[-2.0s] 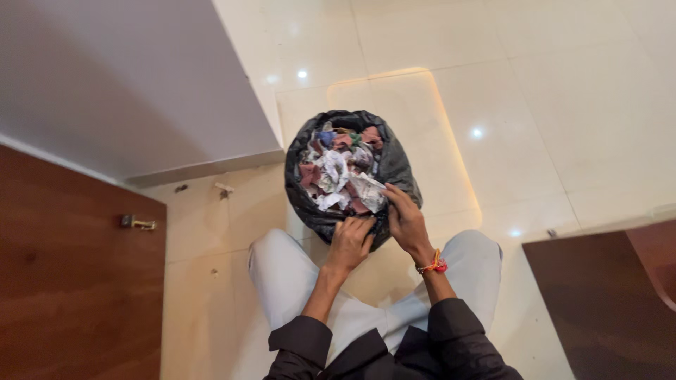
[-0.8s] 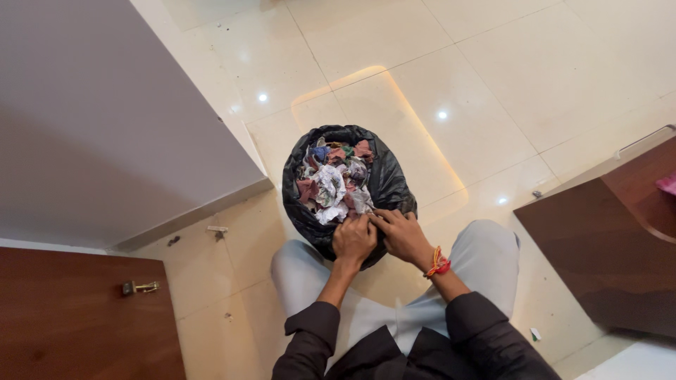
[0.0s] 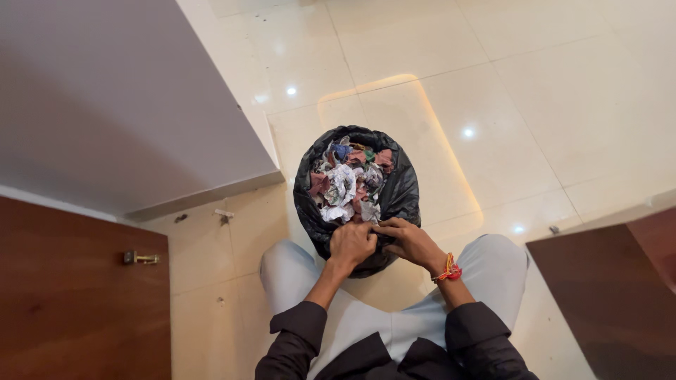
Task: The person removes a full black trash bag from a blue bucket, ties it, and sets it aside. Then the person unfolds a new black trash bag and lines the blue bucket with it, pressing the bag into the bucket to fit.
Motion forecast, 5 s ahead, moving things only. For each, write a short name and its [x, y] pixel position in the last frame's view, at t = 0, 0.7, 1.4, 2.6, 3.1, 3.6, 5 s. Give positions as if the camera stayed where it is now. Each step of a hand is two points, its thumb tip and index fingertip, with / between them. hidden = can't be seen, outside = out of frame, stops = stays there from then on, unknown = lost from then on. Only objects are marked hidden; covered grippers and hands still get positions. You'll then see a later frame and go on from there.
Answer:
full black trash bag: [357, 197] [353, 199] [356, 192] [359, 182] [361, 176] [361, 177] [353, 177]
left hand: [372, 232]/[370, 228] [365, 224]/[356, 217] [370, 226]/[374, 222] [382, 252]/[397, 205] [360, 191]/[366, 185] [346, 182]/[351, 174] [360, 199]/[362, 197]
right hand: [387, 250]/[375, 227] [383, 238]/[379, 232] [383, 226]/[382, 220] [395, 190]/[391, 185] [399, 205]/[394, 182] [411, 197]/[422, 154] [379, 208]/[367, 195]

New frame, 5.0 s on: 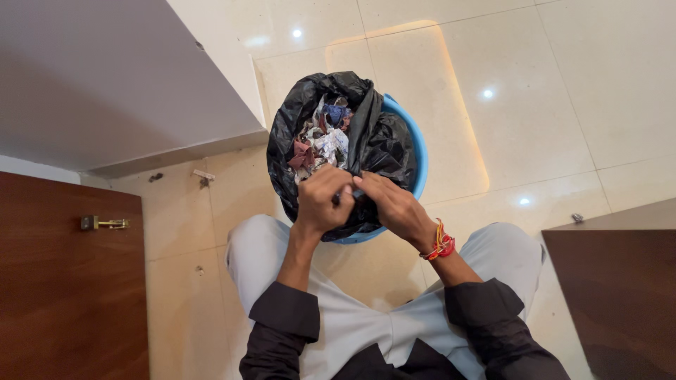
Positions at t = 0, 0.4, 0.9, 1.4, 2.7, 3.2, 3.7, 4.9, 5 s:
full black trash bag: [341, 154] [341, 154] [339, 151] [340, 147] [344, 151] [344, 152] [374, 163] stops
left hand: [348, 183]/[350, 181] [354, 167]/[346, 143] [337, 143]/[350, 132] [380, 207]/[378, 172] [341, 176]/[349, 153] [364, 204]/[366, 160] [338, 190]/[354, 168] [318, 167]/[293, 143] [323, 172]/[312, 152]
right hand: [371, 195]/[357, 179] [373, 202]/[350, 190] [360, 211]/[347, 184] [399, 167]/[392, 156] [403, 173]/[408, 134] [406, 159]/[407, 149] [470, 124]/[473, 114] [377, 197]/[376, 163] [380, 194]/[379, 163]

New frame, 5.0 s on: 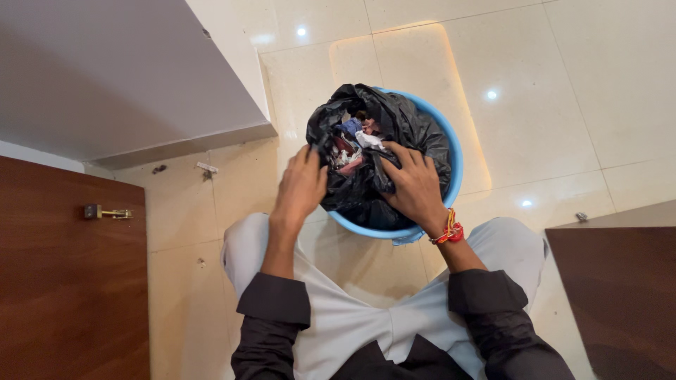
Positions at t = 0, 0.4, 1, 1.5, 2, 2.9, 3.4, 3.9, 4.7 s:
full black trash bag: [377, 155] [395, 150] [416, 143] [418, 140] [417, 144] [409, 143] [416, 144] [424, 146] [423, 148]
blue plastic bucket: [389, 164] [404, 157] [428, 146] stops
left hand: [324, 168]/[313, 148] [358, 181]/[354, 159] [361, 174]/[378, 146] [373, 162]/[355, 136] [360, 165]/[361, 125] [345, 120]/[335, 106] [390, 132]/[371, 81] [414, 177]/[426, 160] [393, 173]/[418, 125]
right hand: [381, 190]/[380, 159] [413, 166]/[407, 141] [438, 175]/[437, 134] [400, 192]/[398, 159] [455, 163]/[452, 159] [465, 155]/[484, 118] [454, 160]/[464, 127] [456, 171]/[451, 152] [431, 187]/[417, 170]

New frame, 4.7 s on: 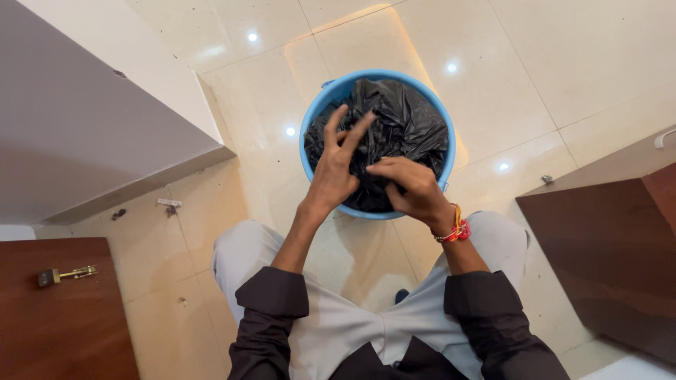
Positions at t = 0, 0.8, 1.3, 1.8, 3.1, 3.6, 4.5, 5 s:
blue plastic bucket: [377, 145] [377, 145] [377, 145] [377, 145] [377, 145] [377, 145] [375, 150] [371, 166]
left hand: [353, 171]/[368, 121] [350, 145]/[335, 117] [370, 191]/[378, 126] [373, 167]/[402, 147] [370, 172]/[365, 162] [370, 171]/[373, 121] [368, 131]/[376, 119] [362, 141]/[368, 129]
right hand: [391, 181]/[374, 167] [370, 200]/[397, 129] [395, 167]/[396, 153] [391, 183]/[393, 134] [385, 179]/[379, 160] [387, 172]/[379, 135] [400, 141]/[394, 120] [399, 154]/[390, 129]

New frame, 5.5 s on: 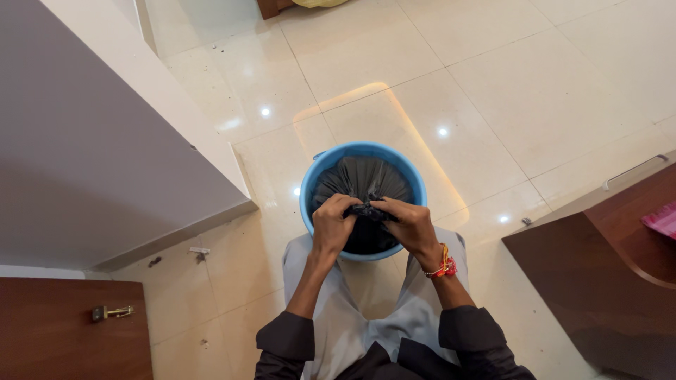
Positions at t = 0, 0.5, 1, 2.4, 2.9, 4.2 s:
full black trash bag: [363, 204] [363, 219] [366, 219] [365, 202] [368, 213] [363, 207]
blue plastic bucket: [363, 202] [363, 219] [366, 217] [364, 201] [365, 214] [363, 208]
left hand: [353, 210]/[359, 201] [361, 219]/[366, 208] [356, 221]/[363, 213] [344, 174]/[336, 148] [340, 197]/[334, 179] [368, 201]/[372, 195]
right hand: [383, 218]/[375, 200] [385, 223]/[382, 206] [385, 231]/[381, 214] [414, 228]/[404, 217] [410, 218]/[396, 209] [384, 253]/[410, 200]

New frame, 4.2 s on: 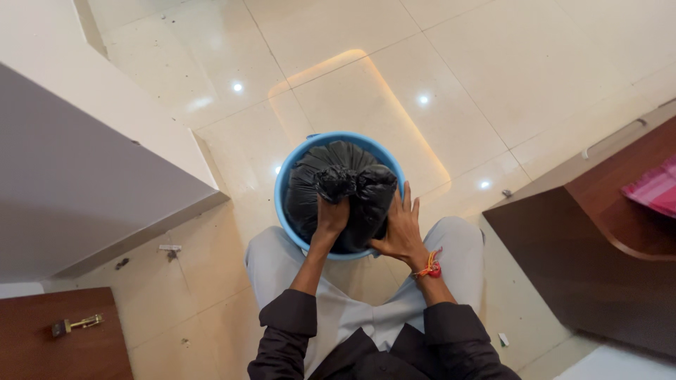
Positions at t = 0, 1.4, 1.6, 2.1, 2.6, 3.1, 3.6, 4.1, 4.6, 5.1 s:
full black trash bag: [341, 195] [331, 213] [336, 212] [330, 214] [331, 212] [339, 226] [285, 287] [62, 379] [9, 374] [91, 317]
blue plastic bucket: [340, 196] [332, 213] [332, 213] [342, 206] [342, 207] [322, 248] stops
left hand: [345, 188]/[350, 182] [343, 190]/[339, 161] [322, 216]/[320, 182] [291, 199]/[281, 181] [283, 197]/[273, 178] [334, 224]/[288, 159] [296, 216]/[227, 177] [72, 274]/outside outside [56, 288]/[28, 280]
right hand: [365, 240]/[390, 185] [337, 189]/[339, 159] [337, 189]/[324, 169] [341, 191]/[333, 173] [345, 182]/[343, 166] [355, 162]/[334, 143] [236, 203]/[209, 183] outside outside [19, 292]/outside

